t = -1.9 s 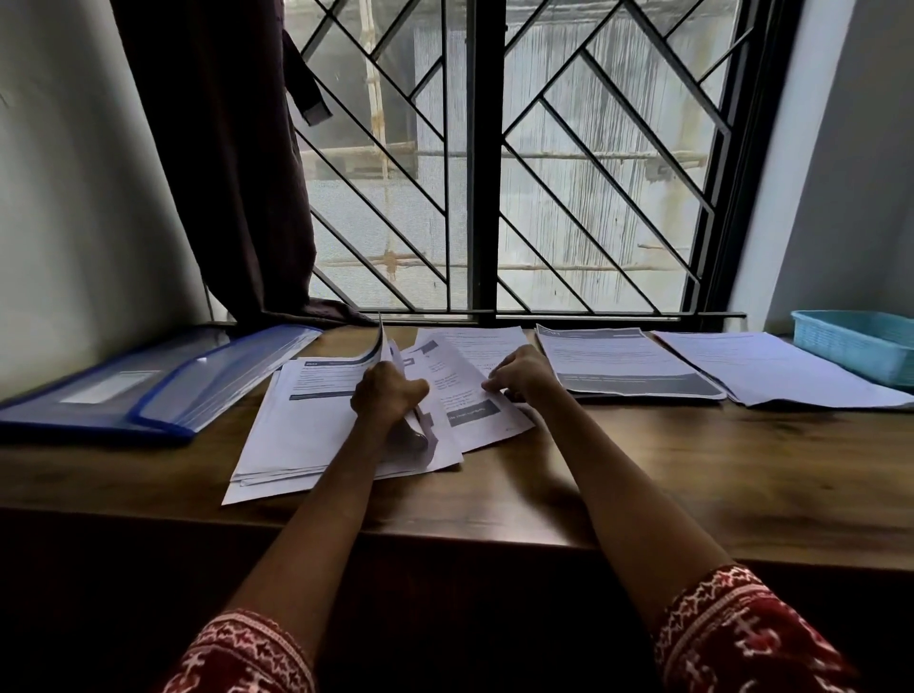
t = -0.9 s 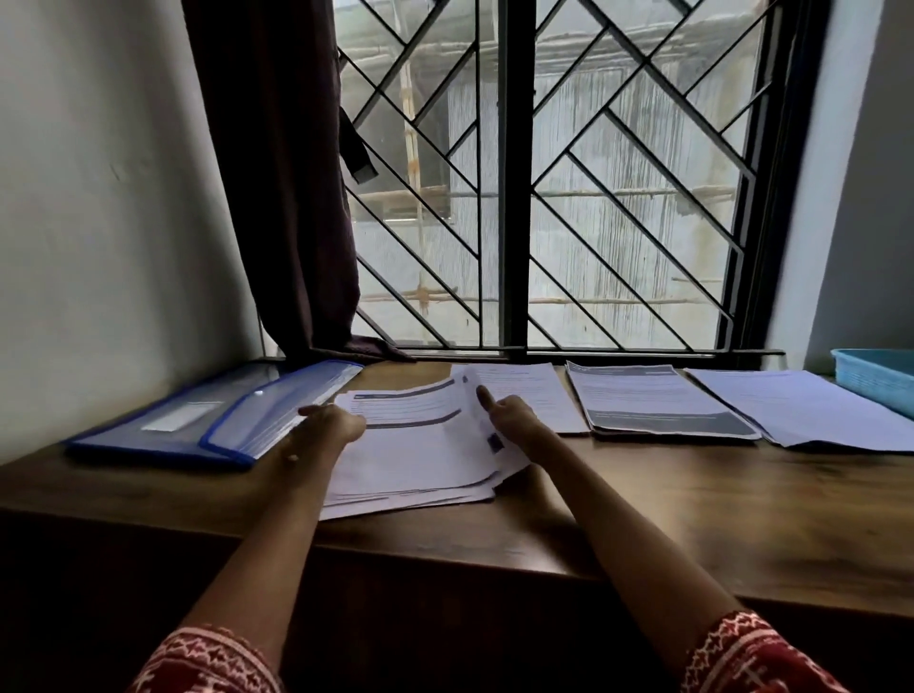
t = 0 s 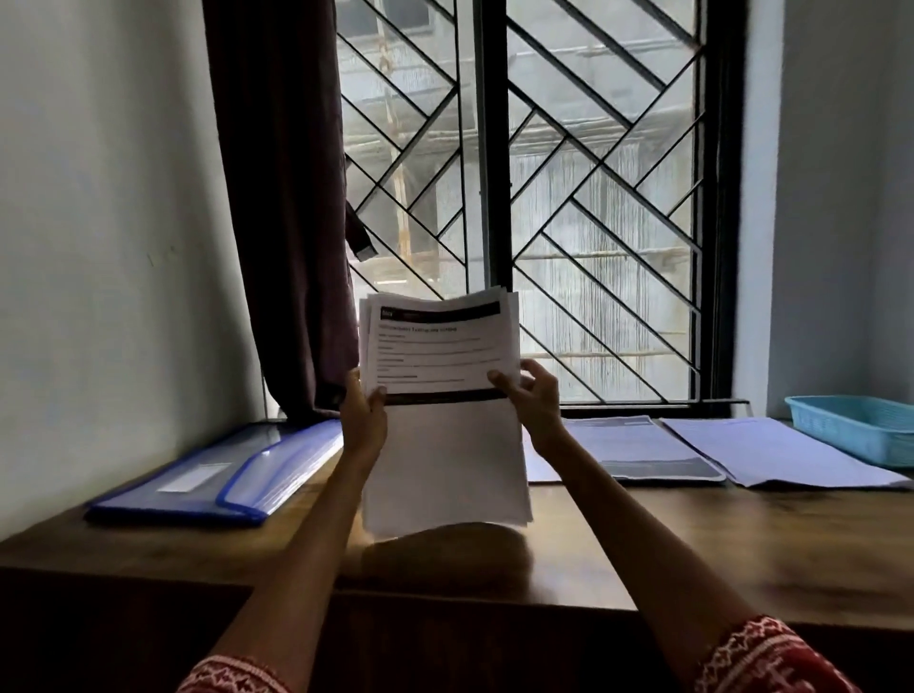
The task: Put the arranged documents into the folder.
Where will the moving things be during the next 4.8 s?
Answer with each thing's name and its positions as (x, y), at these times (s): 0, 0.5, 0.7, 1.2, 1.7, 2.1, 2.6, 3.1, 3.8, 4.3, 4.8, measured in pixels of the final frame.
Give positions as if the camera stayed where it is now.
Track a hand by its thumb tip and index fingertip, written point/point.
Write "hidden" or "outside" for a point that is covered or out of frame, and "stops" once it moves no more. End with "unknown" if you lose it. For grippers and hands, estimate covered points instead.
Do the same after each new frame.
paper stack with dark header bars: (443, 412) (449, 402) (451, 394) (434, 399) (373, 451) stops
stack of printed task sheets: (537, 460) (537, 460) (537, 460) (537, 460) (537, 460) (537, 460) (537, 460) (485, 429) (506, 432) (481, 402) (503, 372)
left hand: (376, 390)/(358, 372) (376, 404)/(370, 385) (378, 424)/(370, 403) (380, 465)/(371, 454) (315, 476)/(308, 475) (307, 466)/(297, 463) (311, 462)/(304, 449) (444, 463)/(435, 457) (457, 445)/(438, 450) (429, 433)/(420, 429) (449, 424)/(442, 407)
right hand: (489, 379)/(501, 372) (487, 380)/(502, 380) (488, 393)/(494, 390) (482, 416)/(508, 416) (419, 471)/(420, 429) (403, 467)/(409, 449) (404, 443)/(415, 428) (498, 426)/(499, 421) (492, 449)/(498, 449) (504, 420)/(522, 399) (558, 410)/(553, 398)

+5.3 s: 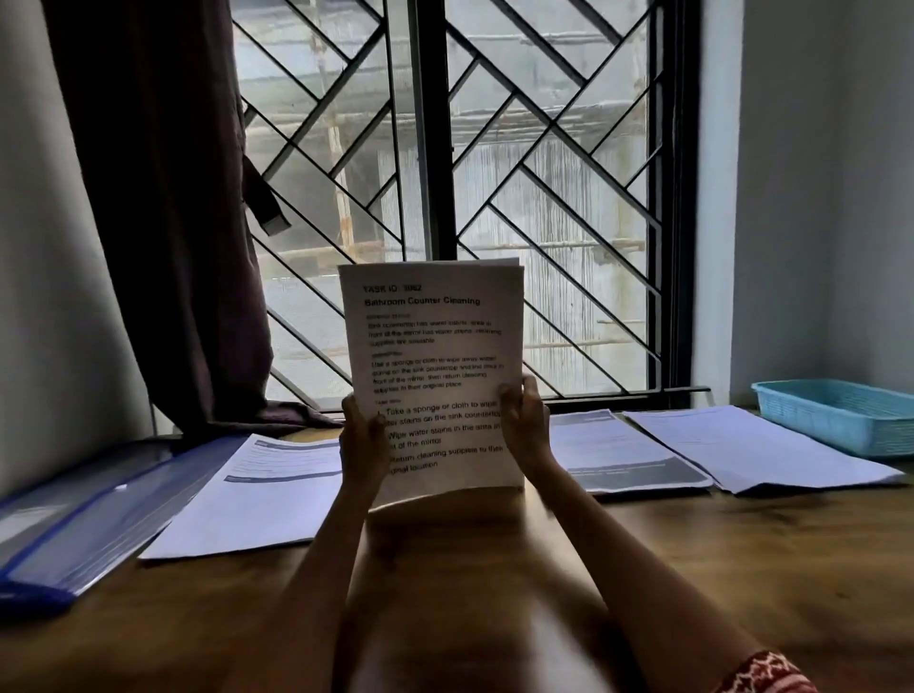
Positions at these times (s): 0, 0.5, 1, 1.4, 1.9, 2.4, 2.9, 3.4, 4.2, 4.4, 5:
stack of printed task sheets: (437, 379) (441, 385) (446, 393) (456, 475) (448, 498) (453, 538) (455, 555) (454, 554) (326, 604) (285, 589) (191, 548)
bathroom counter cleaning sheet: hidden hidden hidden hidden hidden hidden hidden hidden (458, 513) (495, 564) hidden
left hand: (373, 419)/(360, 399) (384, 407)/(369, 383) (384, 425)/(381, 406) (405, 494)/(400, 495) (387, 471)/(396, 462) (364, 441)/(373, 451) (373, 450)/(382, 451) (373, 462)/(361, 443) (311, 454)/(312, 443) (221, 456)/(224, 446) (93, 373)/(108, 370)
right hand: (505, 379)/(506, 386) (511, 394)/(515, 384) (515, 387)/(516, 396) (510, 448)/(511, 430) (478, 458)/(485, 439) (467, 457)/(481, 426) (502, 435)/(505, 429) (502, 433)/(505, 429) (564, 398)/(562, 404) (562, 423)/(557, 427) (423, 436)/(461, 449)

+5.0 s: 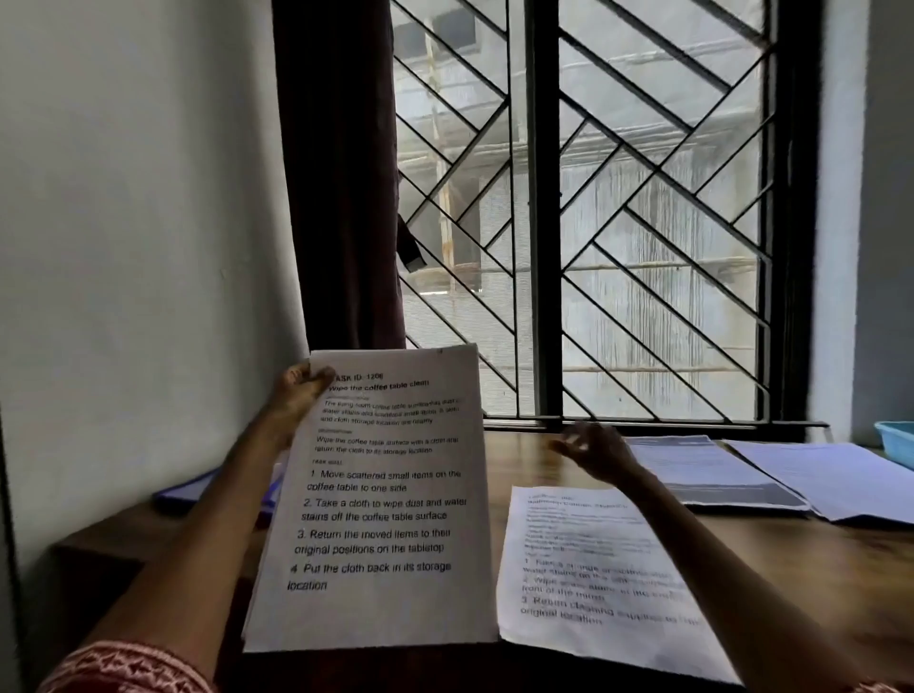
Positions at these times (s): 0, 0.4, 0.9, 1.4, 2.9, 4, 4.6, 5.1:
stack of printed task sheets: (383, 493) (429, 499) (477, 525) (352, 532) (478, 530) (413, 519) (343, 373) (469, 515)
coffee table wiping sheet: hidden hidden hidden (538, 579) (544, 680) stops
bed linen organization sheet: hidden hidden hidden hidden hidden (531, 526) (562, 535) (614, 608)
left hand: (333, 374)/(335, 372) (359, 387)/(360, 402) (405, 484)/(417, 485) (289, 480)/(303, 482) (411, 495)/(420, 489) (403, 498)/(415, 489) (270, 398)/(275, 394) (400, 484)/(404, 474)
right hand: (538, 435)/(565, 450) (480, 422)/(482, 416) (541, 461)/(539, 467) (574, 487)/(578, 493) (541, 498)/(540, 493) (608, 484)/(605, 488) (593, 496)/(591, 489) (579, 478)/(586, 463)

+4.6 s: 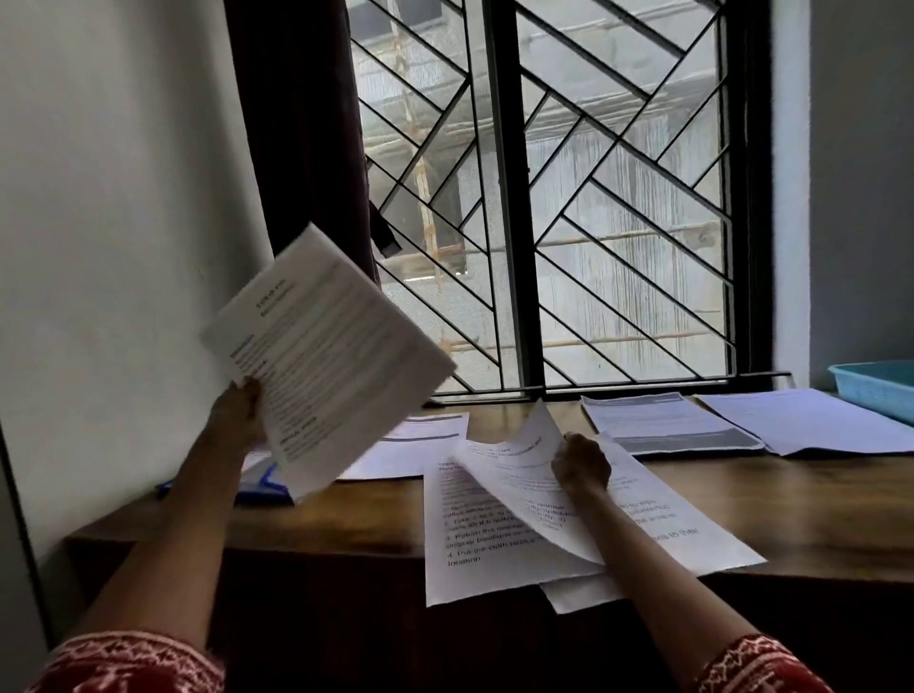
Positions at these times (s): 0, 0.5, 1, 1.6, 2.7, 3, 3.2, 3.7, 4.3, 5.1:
stack of printed task sheets: (326, 357) (454, 479) (471, 487) (381, 490) (444, 475) (461, 481) (460, 484) (389, 480) (427, 477) (488, 475)
bed linen organization sheet: (531, 483) (569, 538) stops
prepare medicine sheet: hidden hidden hidden (493, 493) (519, 472) stops
wipe dining table sheet: hidden hidden hidden hidden hidden hidden hidden (468, 480) (555, 459) (767, 532)
left hand: (257, 385)/(262, 381) (387, 455)/(392, 447) (409, 468)/(417, 458) (359, 467)/(372, 460) (378, 457)/(391, 447) (399, 462)/(410, 459) (399, 463)/(407, 455) (400, 464)/(406, 453) (402, 450)/(409, 441) (422, 446)/(431, 436)
right hand: (567, 452)/(566, 446) (554, 437)/(560, 423) (528, 438)/(534, 442) (553, 447)/(544, 448) (522, 421)/(532, 429) (521, 447)/(528, 444) (517, 446)/(527, 442) (532, 449)/(527, 444) (596, 399)/(586, 407) (545, 415)/(562, 411)

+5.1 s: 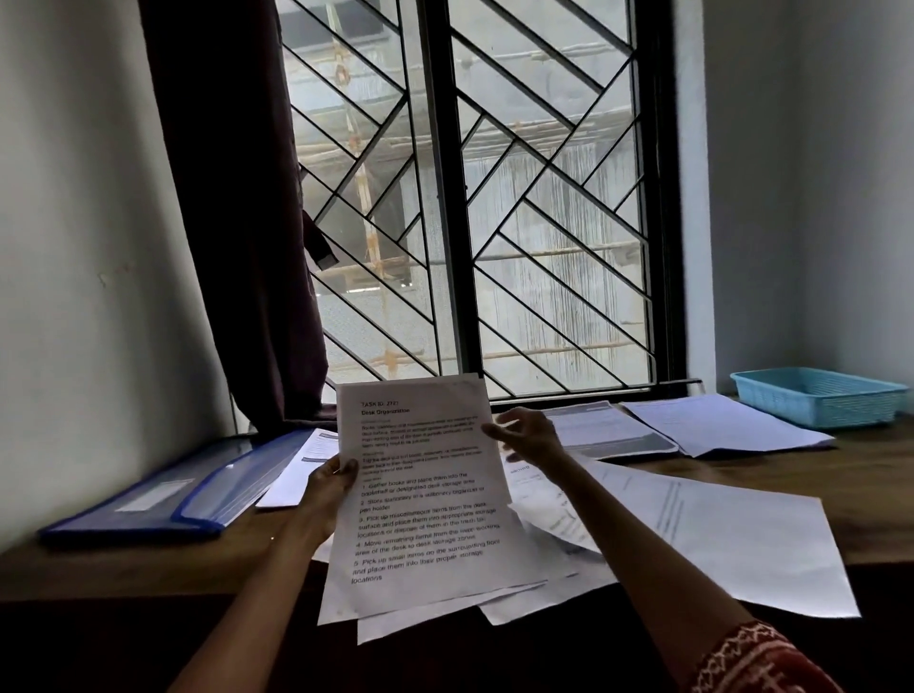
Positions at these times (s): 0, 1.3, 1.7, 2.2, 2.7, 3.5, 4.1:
desk organization sheet: hidden (419, 478) (385, 523) (354, 530) (287, 557) (295, 532) (297, 534)
printed sheet with numbered steps: hidden (276, 544) (276, 544) (344, 526) (391, 513) (389, 485) (398, 490)
left hand: (357, 466)/(367, 455) (279, 466)/(264, 463) (330, 464)/(337, 465) (301, 482)/(303, 483) (226, 520)/(228, 518) (230, 487)/(229, 489) (236, 489)/(235, 487)
right hand: (482, 429)/(499, 423) (475, 447)/(465, 435) (432, 462)/(428, 454) (441, 440)/(435, 454) (398, 473)/(403, 467) (392, 469)/(388, 459) (394, 471)/(391, 459)

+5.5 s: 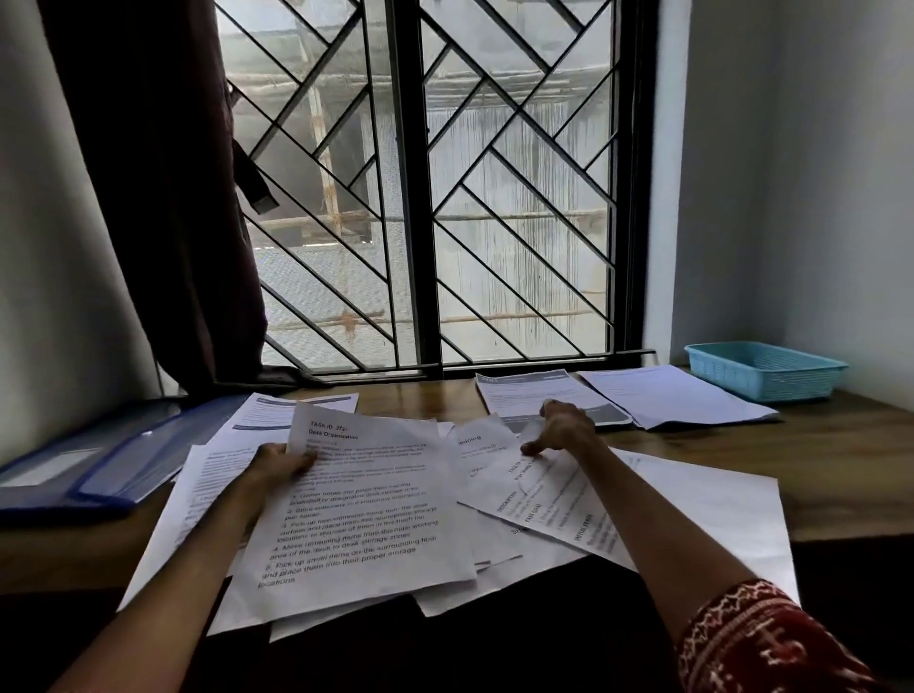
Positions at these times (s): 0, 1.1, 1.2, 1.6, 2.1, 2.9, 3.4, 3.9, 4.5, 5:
prepare medicine sheet: hidden (415, 446) (415, 436) (414, 435) (415, 437) (415, 437) (416, 439) (415, 438) (386, 482) (386, 482)
wipe dining table sheet: (643, 514) (563, 481) stops
desk organization sheet: (357, 514) (308, 514) (308, 511) (306, 511) (307, 509) (306, 508) (306, 507) (307, 507) (141, 508) (172, 516)
left hand: (319, 453)/(311, 461) (277, 444)/(271, 454) (277, 443)/(272, 453) (276, 440)/(272, 450) (276, 441)/(273, 448) (276, 439)/(272, 448) (278, 439)/(275, 446) (275, 438)/(273, 445) (81, 445)/(63, 455) (102, 451)/(90, 462)
right hand: (517, 448)/(546, 413) (434, 414)/(432, 408) (438, 405)/(433, 401) (443, 404)/(431, 395) (443, 401)/(430, 394) (445, 403)/(429, 394) (444, 404)/(427, 395) (443, 404)/(429, 395) (436, 411)/(439, 401) (343, 416)/(364, 405)

